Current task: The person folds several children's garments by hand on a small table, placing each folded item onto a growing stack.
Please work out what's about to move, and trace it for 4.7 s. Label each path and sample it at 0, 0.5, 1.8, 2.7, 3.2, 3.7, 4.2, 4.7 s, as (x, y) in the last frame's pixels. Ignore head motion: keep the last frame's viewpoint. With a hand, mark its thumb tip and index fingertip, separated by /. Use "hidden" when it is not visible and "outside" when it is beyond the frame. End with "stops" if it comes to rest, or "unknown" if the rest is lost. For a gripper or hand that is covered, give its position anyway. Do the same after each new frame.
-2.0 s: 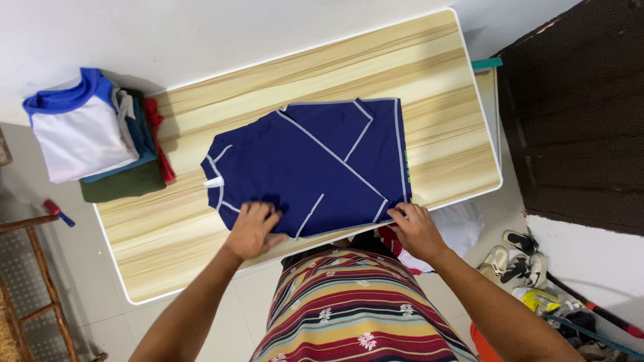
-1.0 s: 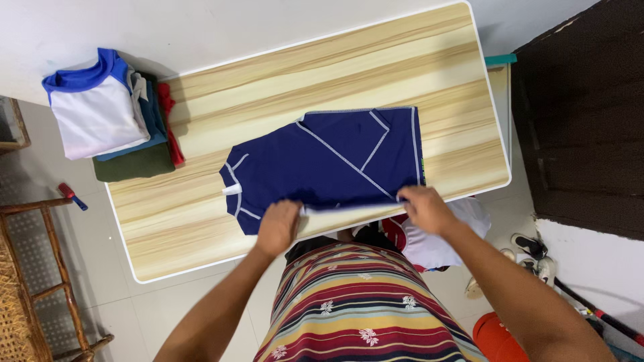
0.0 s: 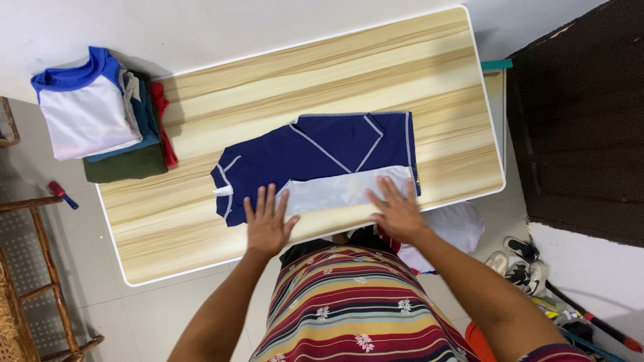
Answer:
navy and pale blue long-sleeve shirt: (318, 168) (320, 164) (320, 181) (320, 180) (305, 179) (296, 179) (294, 183) (275, 187)
left hand: (297, 216)/(286, 190) (268, 154)/(267, 135) (256, 185)/(252, 157) (311, 208)/(309, 182) (310, 205)/(309, 184) (307, 204)/(309, 181) (304, 200)/(303, 183) (243, 180)/(256, 180)
right hand: (369, 215)/(365, 191) (402, 142)/(399, 125) (369, 187)/(365, 160) (398, 162)/(410, 159) (358, 167)/(366, 152) (336, 175)/(342, 160) (342, 179)/(346, 173) (261, 195)/(264, 186)

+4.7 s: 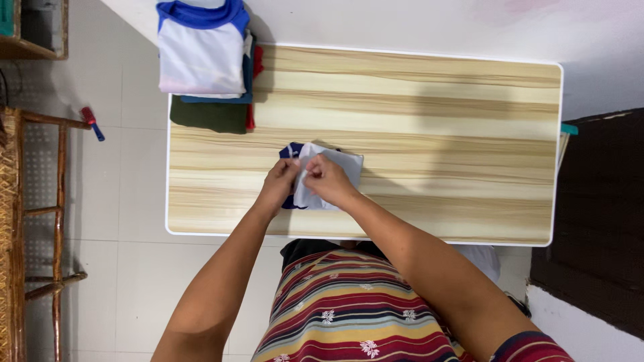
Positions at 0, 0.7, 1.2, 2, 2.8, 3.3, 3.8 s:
navy and pale blue long-sleeve shirt: (322, 177) (311, 179) (309, 178) (300, 176) (223, 72) (212, 52) (204, 54)
left hand: (294, 161)/(303, 165) (292, 175)/(281, 167) (306, 194)/(294, 163) (287, 179)/(290, 164) (195, 74)/(174, 45) (208, 66)/(183, 24) (231, 89)/(224, 66)
right hand: (307, 180)/(311, 172) (331, 198)/(325, 174) (330, 199)/(328, 164) (308, 224)/(298, 213) (251, 94)/(255, 58) (234, 90)/(252, 47) (309, 133)/(319, 104)

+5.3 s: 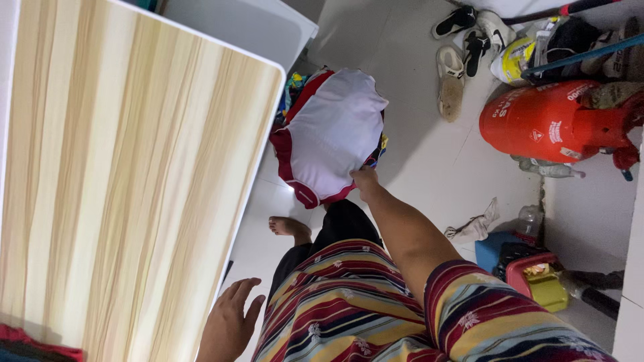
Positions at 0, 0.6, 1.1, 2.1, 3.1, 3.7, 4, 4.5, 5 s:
maroon and white long-sleeve shirt: (330, 136) (294, 193) (138, 325) (86, 305) (98, 287) (92, 318) (136, 287) outside outside
left hand: (262, 297)/(258, 282) (279, 272)/(263, 251) (194, 332)/(177, 322) (172, 293)/(155, 292) (185, 278)/(191, 284) (163, 305)/(171, 306) (208, 294)/(210, 296) outside/(111, 357) outside
right hand: (348, 168)/(354, 160) (293, 222)/(279, 213) (236, 248)/(230, 245) (211, 243)/(203, 217) (219, 163)/(234, 150) (184, 187)/(191, 182) (243, 214)/(228, 185) (155, 184)/(155, 173) outside

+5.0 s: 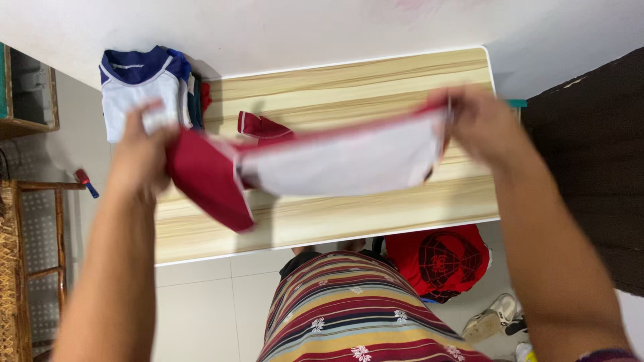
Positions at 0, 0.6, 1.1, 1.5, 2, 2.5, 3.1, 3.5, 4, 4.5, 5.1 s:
maroon and white long-sleeve shirt: (317, 161) (321, 101) (321, 154) (322, 157) (330, 165) (330, 166) (339, 173) stops
left hand: (172, 126)/(156, 101) (214, 137)/(200, 124) (258, 226)/(241, 200) (256, 216)/(254, 211) (264, 233)/(256, 227) (250, 181)/(246, 188) (262, 189)/(249, 175) (312, 171)/(305, 146) (283, 135)/(261, 123) (256, 119)/(252, 120) (285, 257)/(273, 249)
right hand: (439, 125)/(433, 106) (440, 145)/(447, 134) (395, 202)/(395, 195) (400, 202)/(400, 196) (397, 203)/(397, 193) (385, 206)/(388, 185) (392, 201)/(395, 181) (372, 165)/(384, 136) (376, 171)/(393, 131) (376, 171)/(393, 132) (346, 214)/(343, 208)

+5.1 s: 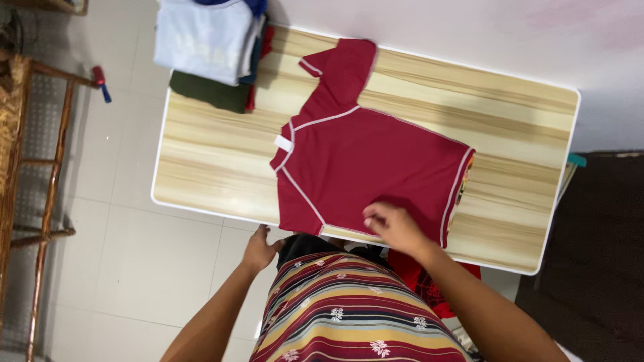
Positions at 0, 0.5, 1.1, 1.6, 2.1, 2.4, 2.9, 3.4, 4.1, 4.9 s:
maroon and white long-sleeve shirt: (370, 176) (362, 173) (368, 173) (362, 177) (359, 174) (358, 172) (358, 173) (354, 176) (362, 175) (356, 177)
left hand: (284, 239)/(273, 226) (296, 237)/(298, 237) (295, 212)/(296, 202) (295, 218)/(303, 201) (305, 222)/(313, 204) (313, 236)/(324, 221) (312, 235)/(321, 214) (304, 86)/(298, 82) (339, 84)/(347, 77) (306, 152)/(316, 136)
right hand: (367, 222)/(365, 215) (330, 262)/(330, 254) (351, 222)/(344, 215) (381, 228)/(382, 215) (439, 180)/(450, 165) (423, 181)/(436, 175) (426, 169)/(430, 159) (415, 200)/(422, 183) (404, 208)/(406, 198) (378, 207)/(383, 196)

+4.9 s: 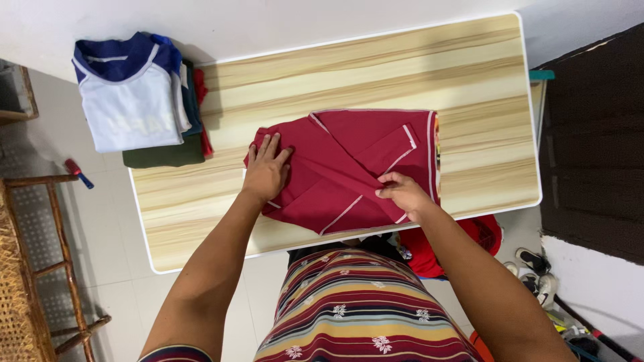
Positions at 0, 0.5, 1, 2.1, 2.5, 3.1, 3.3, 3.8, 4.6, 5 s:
maroon and white long-sleeve shirt: (344, 171) (341, 169) (341, 170) (342, 173) (341, 173) (347, 170) (348, 167) (350, 177) (347, 186) (347, 187)
left hand: (287, 166)/(291, 147) (293, 171)/(295, 150) (326, 201)/(333, 181) (316, 200)/(316, 187) (338, 222)/(342, 196) (301, 172)/(301, 152) (301, 147)/(300, 125) (311, 167)/(315, 157) (328, 190)/(309, 163) (331, 198)/(313, 168)
right hand: (375, 192)/(377, 179) (388, 207)/(392, 196) (389, 216)/(395, 207) (429, 196)/(431, 186) (392, 208)/(387, 197) (417, 162)/(419, 144) (416, 137)/(418, 115) (428, 152)/(422, 144) (365, 198)/(362, 171) (430, 174)/(451, 152)

